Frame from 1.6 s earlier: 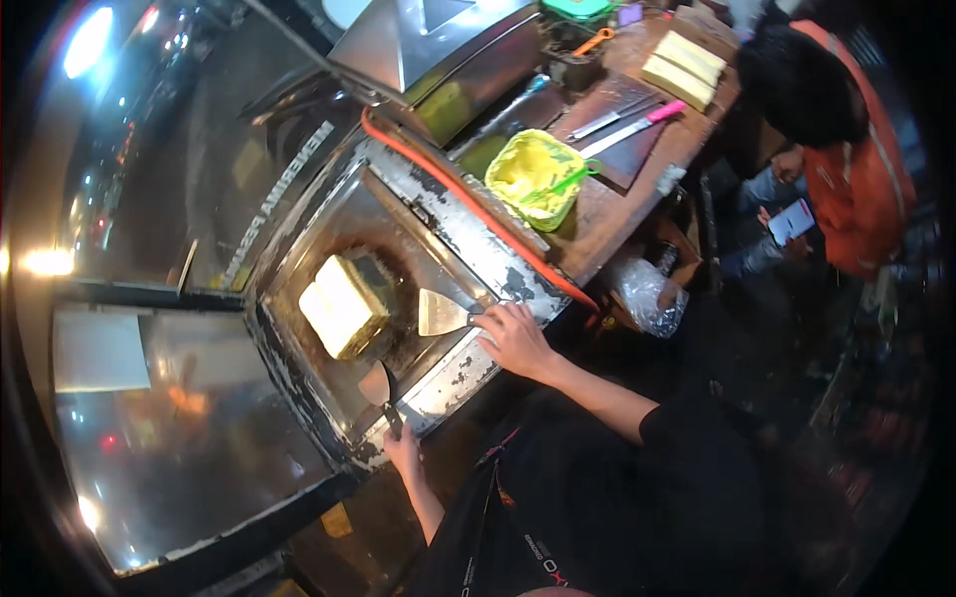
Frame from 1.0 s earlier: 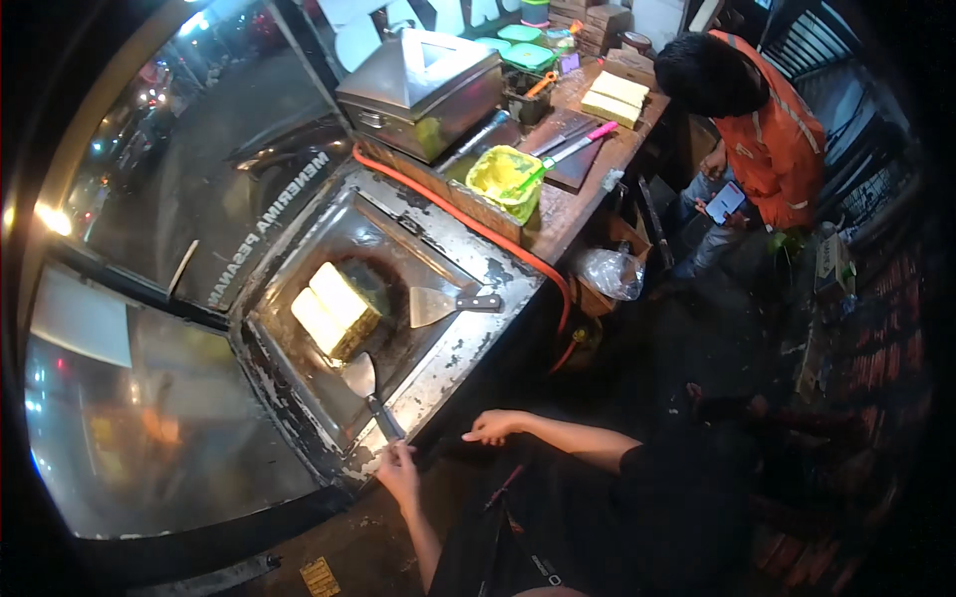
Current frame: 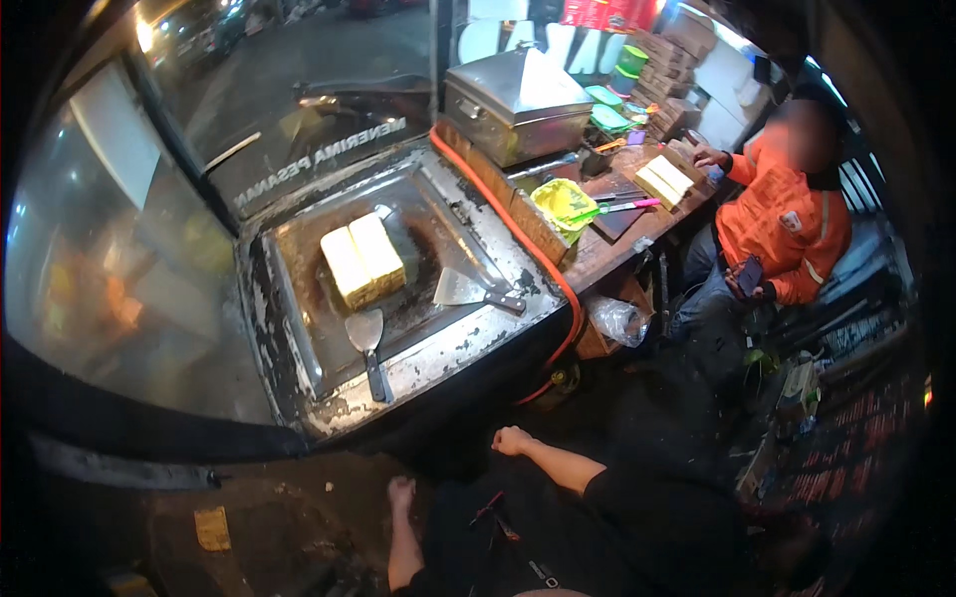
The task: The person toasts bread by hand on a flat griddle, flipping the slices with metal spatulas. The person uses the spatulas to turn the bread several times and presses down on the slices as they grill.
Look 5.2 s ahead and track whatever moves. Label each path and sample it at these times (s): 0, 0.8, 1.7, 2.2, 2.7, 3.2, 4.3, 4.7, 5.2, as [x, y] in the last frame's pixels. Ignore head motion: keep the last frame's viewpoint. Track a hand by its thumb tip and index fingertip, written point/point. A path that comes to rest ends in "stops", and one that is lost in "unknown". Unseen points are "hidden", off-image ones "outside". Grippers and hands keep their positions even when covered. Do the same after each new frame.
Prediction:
rounded metal spatula with black handle: [370, 354] [370, 354] [370, 354] [370, 354] [370, 354] [369, 353] [330, 416] [334, 436] [303, 398]
wide triangular metal spatula: [480, 294] [480, 294] [456, 252] [428, 244] [409, 215] [478, 288] [327, 279] [340, 318] [358, 307]
left hand: [414, 481]/[409, 480] [415, 522]/[415, 523] [403, 480]/[403, 483] [424, 483]/[426, 485] [368, 421]/[354, 426] [379, 402]/[353, 387] [351, 446]/[345, 448] [358, 465]/[352, 466] [321, 431]/[315, 433]
right hand: [492, 447]/[496, 444] [505, 436]/[509, 434] [467, 265]/[464, 252] [429, 254]/[430, 257] [412, 226]/[413, 230] [495, 290]/[489, 288] [332, 295]/[336, 286] [345, 335]/[347, 332] [380, 310]/[371, 309]

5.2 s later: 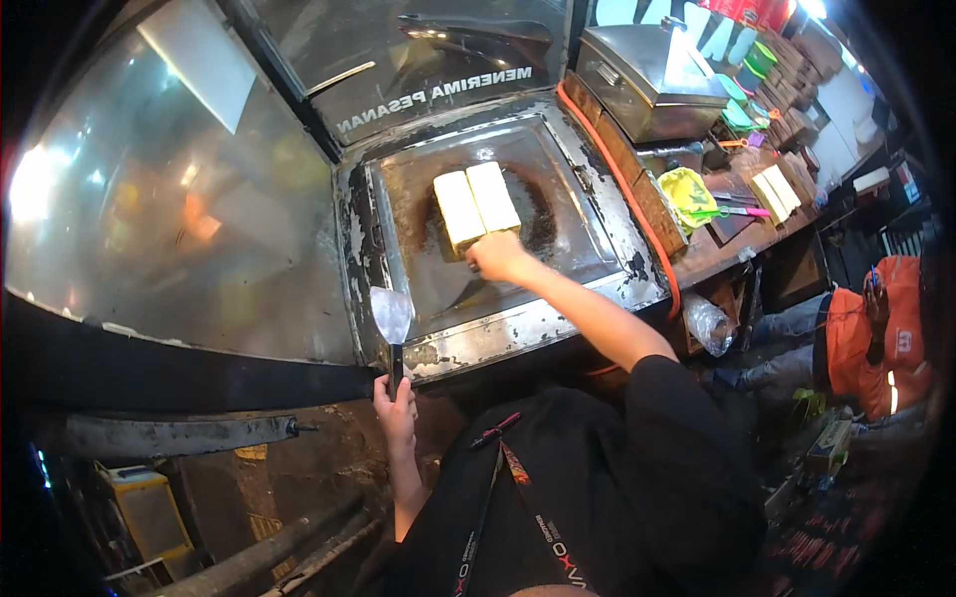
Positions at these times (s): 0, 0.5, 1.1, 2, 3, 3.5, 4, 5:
rounded metal spatula with black handle: [396, 345] [420, 331] [421, 284] [449, 270] [477, 332] [430, 355] [426, 343] [474, 277]
wide triangular metal spatula: [463, 255] [582, 268] [552, 210] [548, 261] [457, 226] [513, 273] [525, 292] [548, 205]
thick buttered bread block: [493, 200] [493, 200] [493, 200] [499, 221] [494, 186] stops
left hand: [406, 379]/[398, 379] [424, 363]/[419, 367] [416, 307]/[416, 314] [449, 305]/[439, 309] [488, 359]/[483, 361] [447, 382]/[439, 389] [440, 368]/[430, 374] [475, 293]/[473, 301]
right hand: [488, 265]/[477, 261] [595, 277]/[591, 265] [562, 226]/[564, 218] [574, 276]/[566, 275] [490, 230]/[486, 216] [525, 273]/[520, 264] [537, 296]/[545, 286] [564, 223]/[562, 224]

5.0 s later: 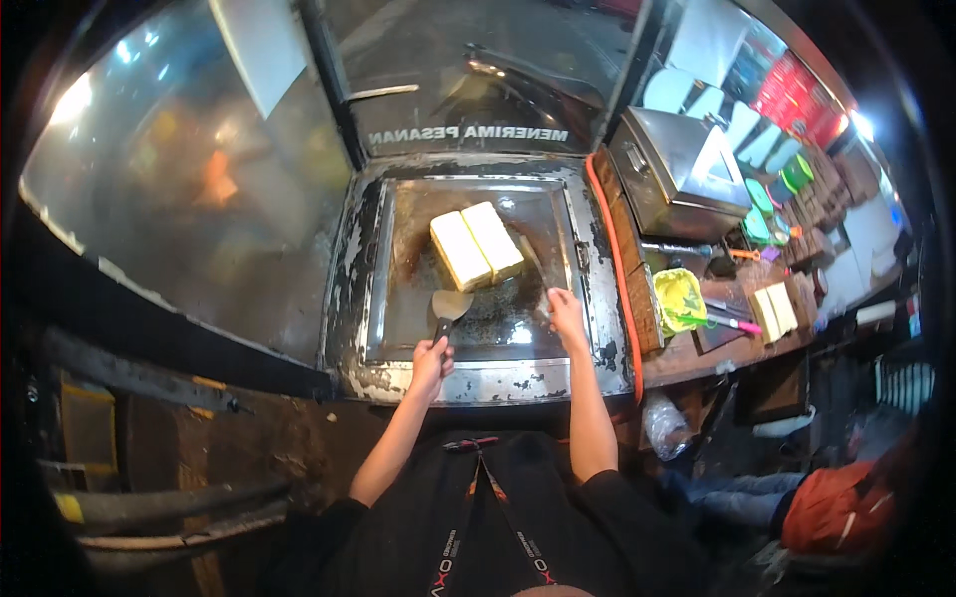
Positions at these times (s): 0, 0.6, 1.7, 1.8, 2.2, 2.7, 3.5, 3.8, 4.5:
rounded metal spatula with black handle: [445, 321] [415, 290] [408, 318] [395, 303] [418, 295] [420, 293] [379, 257] [440, 251] [441, 271]
wide triangular metal spatula: [538, 272] [527, 298] [547, 296] [530, 286] [518, 336] [523, 336] [558, 268] [534, 289] [550, 297]
thick buttered bread block: [460, 251] [456, 259] [464, 251] [464, 251] [465, 258] [476, 286] [447, 274] [447, 274] [437, 262]
thick buttered bread block: [493, 240] [492, 261] [497, 246] [497, 246] [497, 263] [513, 239] [514, 238] [488, 246] [474, 261]
left hand: [442, 336]/[439, 343] [401, 315]/[391, 306] [403, 342]/[392, 345] [391, 325]/[379, 325] [406, 319]/[394, 309] [410, 313]/[399, 313] [371, 281]/[359, 280] [427, 264]/[417, 259] [430, 288]/[419, 280]
right hand: [548, 293]/[547, 293] [530, 321]/[532, 320] [550, 319]/[551, 315] [535, 312]/[539, 308] [535, 363]/[535, 359] [538, 355]/[541, 342] [564, 286]/[570, 275] [552, 305]/[554, 301] [564, 320]/[566, 302]

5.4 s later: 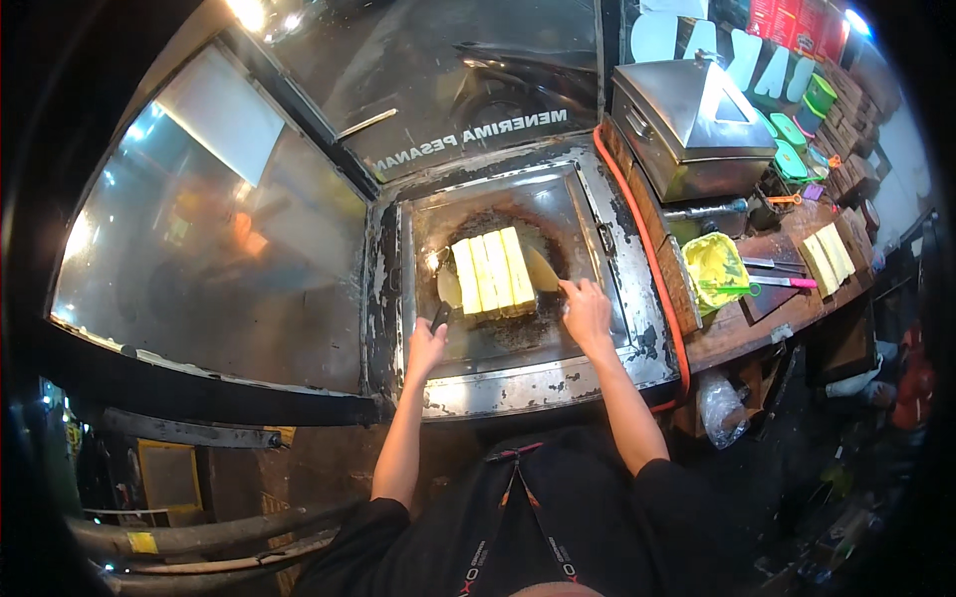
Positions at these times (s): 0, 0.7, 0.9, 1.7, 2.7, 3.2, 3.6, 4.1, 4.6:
rounded metal spatula with black handle: [445, 306] [462, 349] [453, 368] [391, 415] [397, 388] [428, 378] [448, 383] [464, 386] [483, 371]
wide triangular metal spatula: [553, 281] [553, 330] [559, 346] [456, 334] [501, 348] [539, 320] [574, 288] [544, 229] [604, 295]
thick buttered bread block: [511, 269] [512, 249] stops
left hand: [448, 327]/[437, 329] [464, 365]/[462, 370] [459, 385]/[458, 391] [416, 436]/[410, 443] [420, 409]/[414, 419] [438, 403]/[432, 412] [450, 408]/[443, 415] [462, 412]/[458, 422] [477, 394]/[471, 404]
right hand: [575, 304]/[570, 286] [565, 353]/[576, 334] [575, 368]/[581, 347] [472, 327]/[477, 318] [517, 355]/[528, 340] [557, 344]/[563, 335] [591, 300]/[587, 286] [544, 243]/[545, 246] [612, 298]/[607, 292]

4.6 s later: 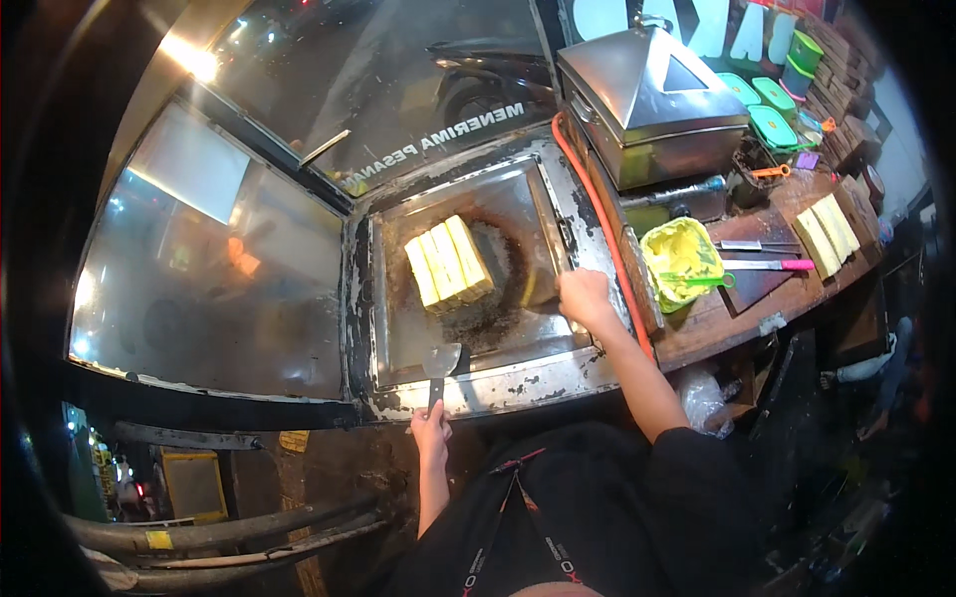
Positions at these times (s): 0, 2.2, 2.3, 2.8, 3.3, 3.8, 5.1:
rounded metal spatula with black handle: [438, 379] [446, 354] stops
wide triangular metal spatula: [553, 296] hidden [558, 325] stops
left hand: [439, 401]/[434, 410] outside outside outside outside outside unknown
right hand: [566, 297]/[561, 290] outside outside outside outside outside outside

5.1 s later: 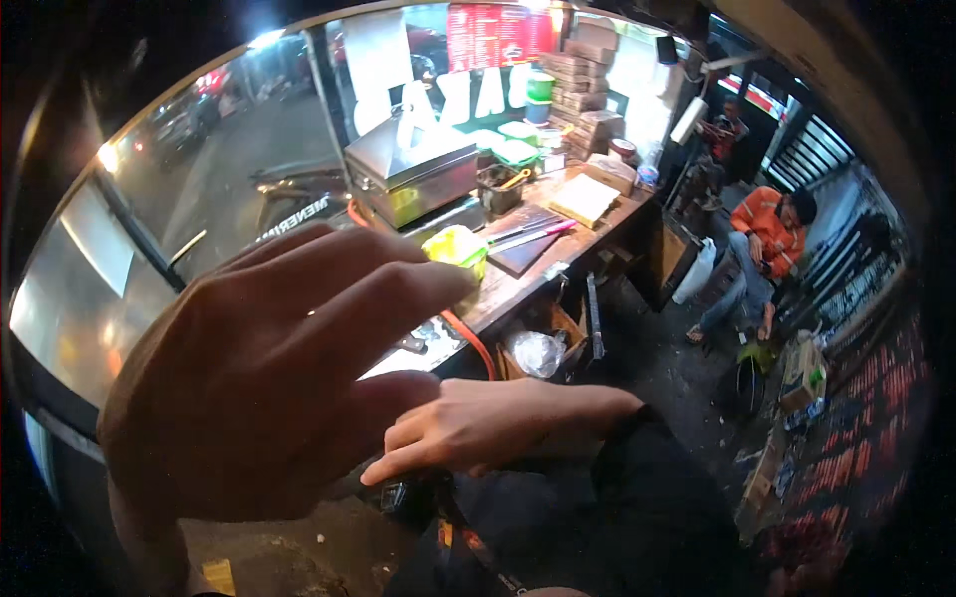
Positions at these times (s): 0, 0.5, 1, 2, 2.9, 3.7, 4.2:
left hand: [436, 412]/[432, 309] [303, 388]/[298, 350] [409, 452]/[416, 451] [633, 382]/[622, 388] [624, 268]/[618, 276] [612, 282]/[621, 292] [688, 400]/[695, 400]
right hand: [443, 463]/[370, 472] [480, 512]/[442, 511] [567, 450]/[568, 448] [644, 498]/[640, 497] [665, 267]/[662, 266] [595, 180]/[590, 176] [537, 188]/[531, 182]

